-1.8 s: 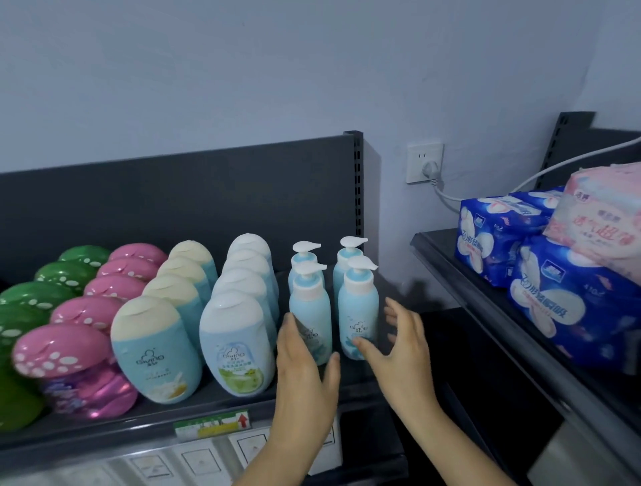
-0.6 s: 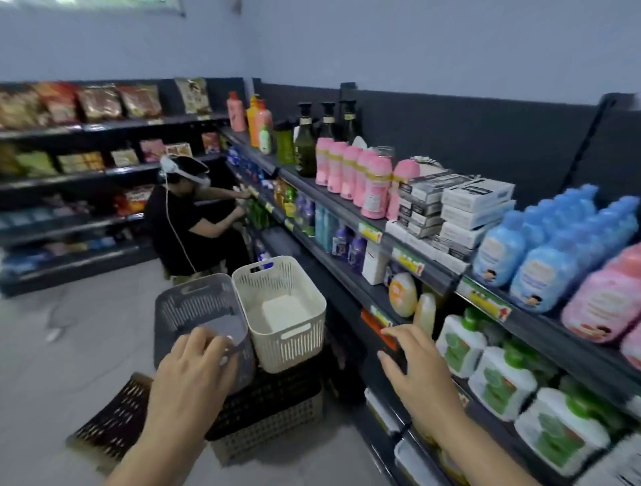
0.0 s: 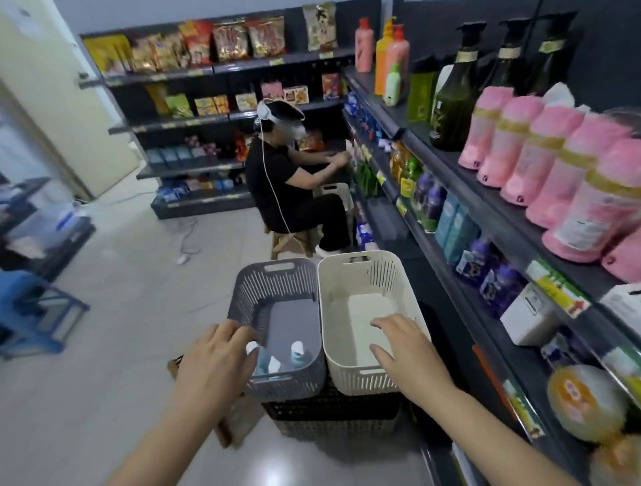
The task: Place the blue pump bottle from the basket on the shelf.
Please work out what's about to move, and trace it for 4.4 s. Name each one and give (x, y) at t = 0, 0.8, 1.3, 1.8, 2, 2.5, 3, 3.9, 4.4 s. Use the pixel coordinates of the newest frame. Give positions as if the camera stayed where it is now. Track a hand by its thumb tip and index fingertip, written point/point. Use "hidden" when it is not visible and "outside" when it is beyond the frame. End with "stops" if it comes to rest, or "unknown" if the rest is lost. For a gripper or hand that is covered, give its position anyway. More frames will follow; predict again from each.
light blue pump bottle: (297, 356) (297, 356) (291, 350) (245, 288) (213, 287) (186, 321) (196, 308) (261, 262) (361, 372)
light blue pump bottle: (257, 356) (257, 356) (257, 356) (257, 356) (257, 356) (255, 353) (247, 295) (305, 255) outside
left hand: (253, 352)/(247, 349) (223, 316)/(222, 314) (235, 324)/(237, 323) (248, 306)/(249, 277) (220, 299)/(215, 277) (193, 322)/(187, 308) (202, 299)/(205, 306) (261, 257)/(284, 261) (358, 334)/(374, 371)
right hand: (371, 339)/(368, 315) (284, 336)/(288, 318) (294, 343)/(297, 340) (253, 275)/(251, 269) (238, 292)/(250, 286) (251, 351)/(252, 345) (259, 277)/(258, 278) (274, 254)/(309, 238) (384, 460)/(478, 474)

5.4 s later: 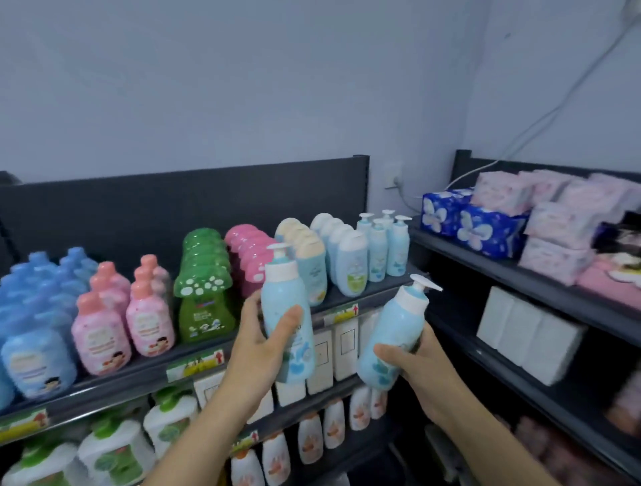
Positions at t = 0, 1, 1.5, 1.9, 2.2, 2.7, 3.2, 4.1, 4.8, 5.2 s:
light blue pump bottle: (286, 319) (374, 208) (402, 238) (391, 249) (388, 253) (382, 250) (380, 252) (382, 253) hidden hidden
light blue pump bottle: (395, 336) (421, 251) (422, 245) (422, 243) (419, 241) (411, 246) (407, 248) (407, 247) hidden hidden
left hand: (295, 304)/(278, 285) (383, 207)/(366, 190) (414, 239)/(397, 221) (398, 254)/(386, 234) (397, 256)/(378, 241) (389, 254)/(375, 239) (391, 267)/(370, 242) (382, 317)/(375, 305) outside unknown
right hand: (372, 353)/(389, 319) (408, 264)/(424, 247) (409, 263)/(418, 240) (409, 262)/(418, 235) (407, 261)/(413, 235) (399, 266)/(406, 240) (399, 272)/(403, 242) (405, 292)/(401, 281) outside outside

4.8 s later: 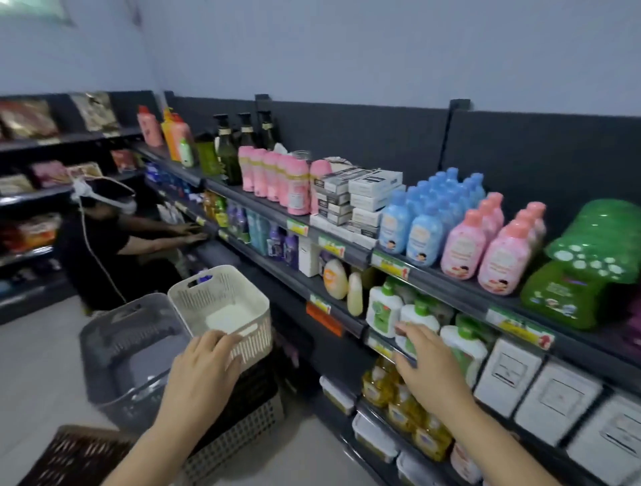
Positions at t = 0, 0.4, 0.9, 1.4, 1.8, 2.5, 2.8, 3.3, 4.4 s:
light blue pump bottle: hidden hidden (148, 379) (148, 379) (140, 381) (112, 336) (74, 322) (37, 384) (74, 294)
light blue pump bottle: hidden hidden (126, 403) (126, 403) (126, 403) (126, 403) (126, 403) (123, 403) (121, 295)
left hand: (234, 369)/(236, 346) (118, 389)/(121, 367) (88, 357)/(82, 358) (64, 387)/(57, 387) (65, 380)/(66, 378) (105, 358)/(103, 339) (90, 343)/(83, 328) (59, 397)/(40, 390) (87, 298)/(94, 308)
right hand: (394, 349)/(391, 320) (249, 327)/(243, 304) (182, 303)/(175, 292) (137, 351)/(135, 343) (139, 389)/(146, 378) (134, 328)/(131, 325) (96, 306)/(101, 307) (116, 408)/(121, 400) (136, 266)/(137, 272)

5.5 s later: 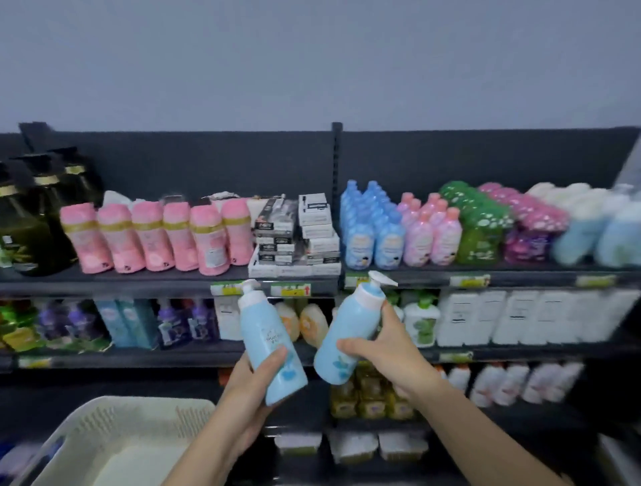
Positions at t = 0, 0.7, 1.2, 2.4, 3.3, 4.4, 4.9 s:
light blue pump bottle: (270, 346) (563, 250) outside outside outside (638, 240) outside
light blue pump bottle: (350, 331) outside outside outside outside outside outside
left hand: (292, 348)/(285, 344) (628, 273)/(591, 239) outside outside outside outside outside
right hand: (336, 342)/(355, 297) outside outside outside outside outside outside

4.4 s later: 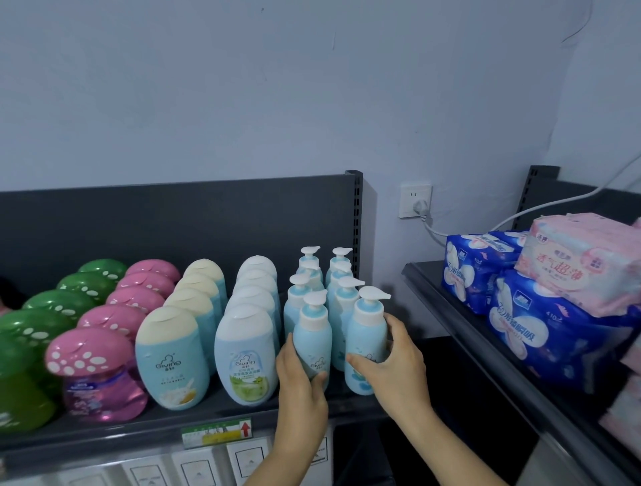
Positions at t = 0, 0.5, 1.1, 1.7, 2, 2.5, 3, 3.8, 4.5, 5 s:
light blue pump bottle: (343, 319) (343, 319) (343, 319) (336, 303) (338, 304) (342, 302) (341, 296) stops
left hand: (321, 374)/(298, 325) (309, 386)/(284, 338) (291, 272)/(307, 262) (311, 289)/(319, 274) (314, 290)/(323, 277) (325, 291)/(330, 277) (314, 250)/(312, 250) (323, 253)/(322, 251) (313, 251)/(318, 246) (314, 250)/(317, 242)
right hand: (346, 362)/(373, 317) (334, 357)/(359, 311) (348, 326)/(380, 289) (329, 283)/(325, 275) (332, 281)/(331, 270) (335, 284)/(334, 270) (334, 255)/(340, 250) (339, 259)/(338, 250) (329, 249)/(328, 245) (327, 249)/(324, 241)

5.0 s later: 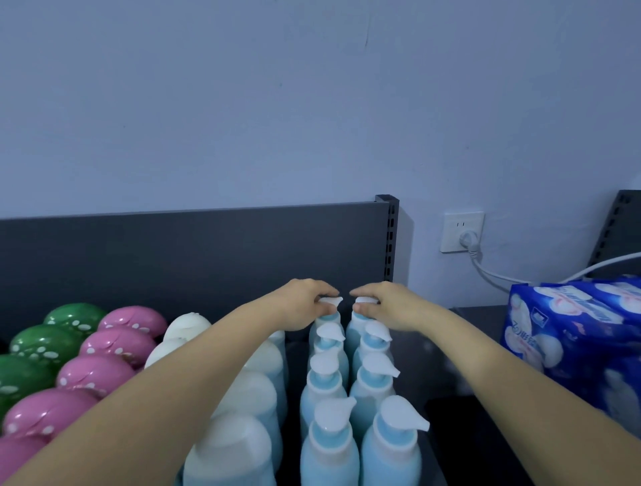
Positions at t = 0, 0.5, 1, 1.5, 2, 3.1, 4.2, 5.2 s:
light blue pump bottle: (330, 453) (330, 453) (330, 453) (330, 453) (335, 485) (331, 468) stops
light blue pump bottle: (392, 451) (392, 451) (392, 451) (392, 451) (387, 469) (392, 478) stops
left hand: (334, 304)/(338, 290) (351, 335)/(344, 314) (341, 370)/(342, 350) (344, 364)/(343, 348) (365, 474)/(333, 401) outside (128, 445)/(164, 404) outside
right hand: (351, 304)/(347, 288) (392, 326)/(389, 309) (376, 371)/(391, 379) (372, 382)/(357, 358) outside/(392, 434) outside (205, 478)/(184, 409) outside

